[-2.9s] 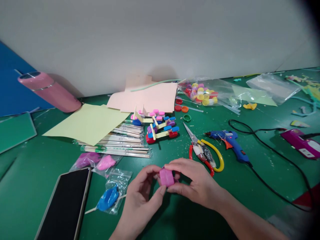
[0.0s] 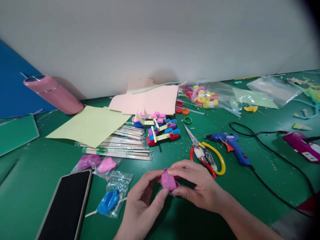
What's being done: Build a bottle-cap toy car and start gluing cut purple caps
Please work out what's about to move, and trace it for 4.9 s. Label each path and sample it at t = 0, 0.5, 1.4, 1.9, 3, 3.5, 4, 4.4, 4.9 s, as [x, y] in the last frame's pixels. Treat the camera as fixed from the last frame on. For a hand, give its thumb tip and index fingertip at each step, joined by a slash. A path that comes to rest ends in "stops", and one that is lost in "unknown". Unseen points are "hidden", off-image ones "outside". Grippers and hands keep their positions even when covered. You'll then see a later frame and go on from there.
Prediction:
left hand: [166, 190]/[166, 173] [164, 191]/[165, 176] [165, 189]/[164, 174] [166, 189]/[165, 172] [164, 182]/[167, 174] [167, 184]/[169, 174] [167, 183]/[169, 174] [167, 184]/[169, 175] [164, 182]/[165, 174]
right hand: [174, 195]/[166, 174] [176, 193]/[168, 172] [173, 192]/[168, 167] [173, 195]/[166, 171] [172, 194]/[165, 169] [172, 193]/[166, 169] [172, 193]/[166, 170] [171, 193]/[165, 170] [171, 197]/[166, 165]

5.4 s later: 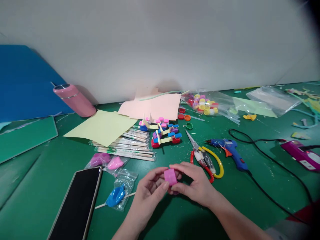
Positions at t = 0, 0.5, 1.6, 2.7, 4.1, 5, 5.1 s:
left hand: [168, 181]/[170, 170] [167, 179]/[171, 175] [167, 183]/[165, 168] [168, 187]/[170, 173] [171, 190]/[166, 180] [162, 183]/[161, 185] [169, 189]/[166, 172]
right hand: [172, 189]/[169, 169] [173, 190]/[168, 168] [184, 167]/[183, 152] [175, 188]/[169, 176] [176, 188]/[170, 174] [177, 188]/[175, 171] [177, 189]/[174, 172]

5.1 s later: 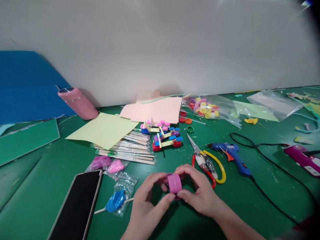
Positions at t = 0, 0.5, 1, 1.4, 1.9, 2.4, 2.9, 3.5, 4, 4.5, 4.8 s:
purple bottle cap: [172, 184] [170, 182] [166, 182] [168, 182] [168, 181] [166, 180] [169, 182] [166, 182] [166, 180] stops
purple bottle cap: [178, 183] [176, 182] [172, 180] [174, 181] [174, 181] [172, 179] [174, 181] [172, 180] [172, 180] stops
left hand: [170, 194]/[167, 177] [171, 191]/[170, 177] [168, 182]/[169, 178] [168, 183]/[170, 174] [171, 184]/[171, 178] [167, 182]/[169, 177] [171, 187]/[169, 178] [167, 180]/[168, 178] [168, 180]/[167, 176] [168, 185]/[166, 170] [169, 186]/[168, 174]
right hand: [179, 194]/[176, 176] [178, 195]/[174, 176] [175, 195]/[171, 169] [174, 195]/[170, 175] [177, 189]/[170, 174] [181, 177]/[179, 182] [183, 177]/[184, 186] [211, 157]/[206, 170] [178, 184]/[175, 161] [176, 186]/[170, 172] [174, 187]/[169, 175]

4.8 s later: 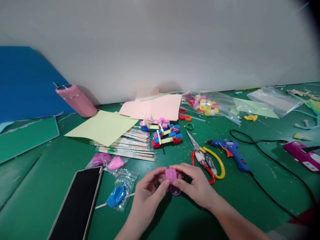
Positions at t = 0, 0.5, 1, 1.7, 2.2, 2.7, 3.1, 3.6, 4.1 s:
purple bottle cap: [168, 175] [166, 177] [166, 176] [167, 175] [167, 178] [168, 176] [166, 176] [157, 169] [158, 168]
purple bottle cap: [174, 175] [172, 176] [172, 176] [172, 176] [172, 177] [174, 176] [172, 176] [162, 167] [163, 166]
left hand: [169, 181]/[168, 170] [166, 179]/[167, 170] [166, 179]/[168, 170] [166, 179]/[168, 170] [167, 176]/[168, 178] [170, 180]/[169, 172] [168, 177]/[167, 170] [159, 168]/[155, 165] [160, 168]/[156, 166]
right hand: [173, 182]/[168, 171] [171, 186]/[168, 171] [172, 185]/[168, 171] [172, 184]/[168, 172] [173, 185]/[168, 171] [173, 182]/[169, 168] [173, 180]/[169, 173] [206, 168]/[203, 155] [216, 166]/[210, 157]

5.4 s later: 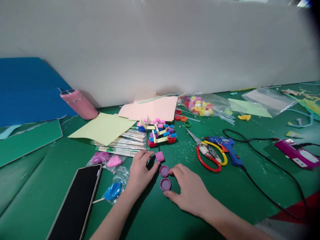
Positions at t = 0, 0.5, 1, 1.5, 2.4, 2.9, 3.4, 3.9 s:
purple bottle cap: [164, 171] [162, 171] [163, 177] [168, 188] [161, 178] [157, 176] [153, 172] [153, 173]
purple bottle cap: [166, 185] [172, 182] [180, 174] [173, 193] [176, 175] [176, 175] [176, 175] hidden
blue hot glue gun: [226, 145] [226, 145] [226, 145] [226, 145] [225, 144] [234, 135] [200, 171] [199, 174]
left hand: [157, 161]/[156, 154] [164, 175]/[164, 167] [167, 180]/[168, 174] [174, 186]/[174, 178] [161, 177]/[162, 176] [156, 176]/[160, 173] [152, 173]/[156, 170] [155, 174]/[157, 170]
right hand: [167, 193]/[170, 178] [174, 186]/[174, 181] [181, 179]/[177, 170] [172, 202]/[163, 182] [230, 155]/[231, 146] [230, 146]/[225, 146] [200, 187]/[197, 192] [198, 189]/[191, 187]

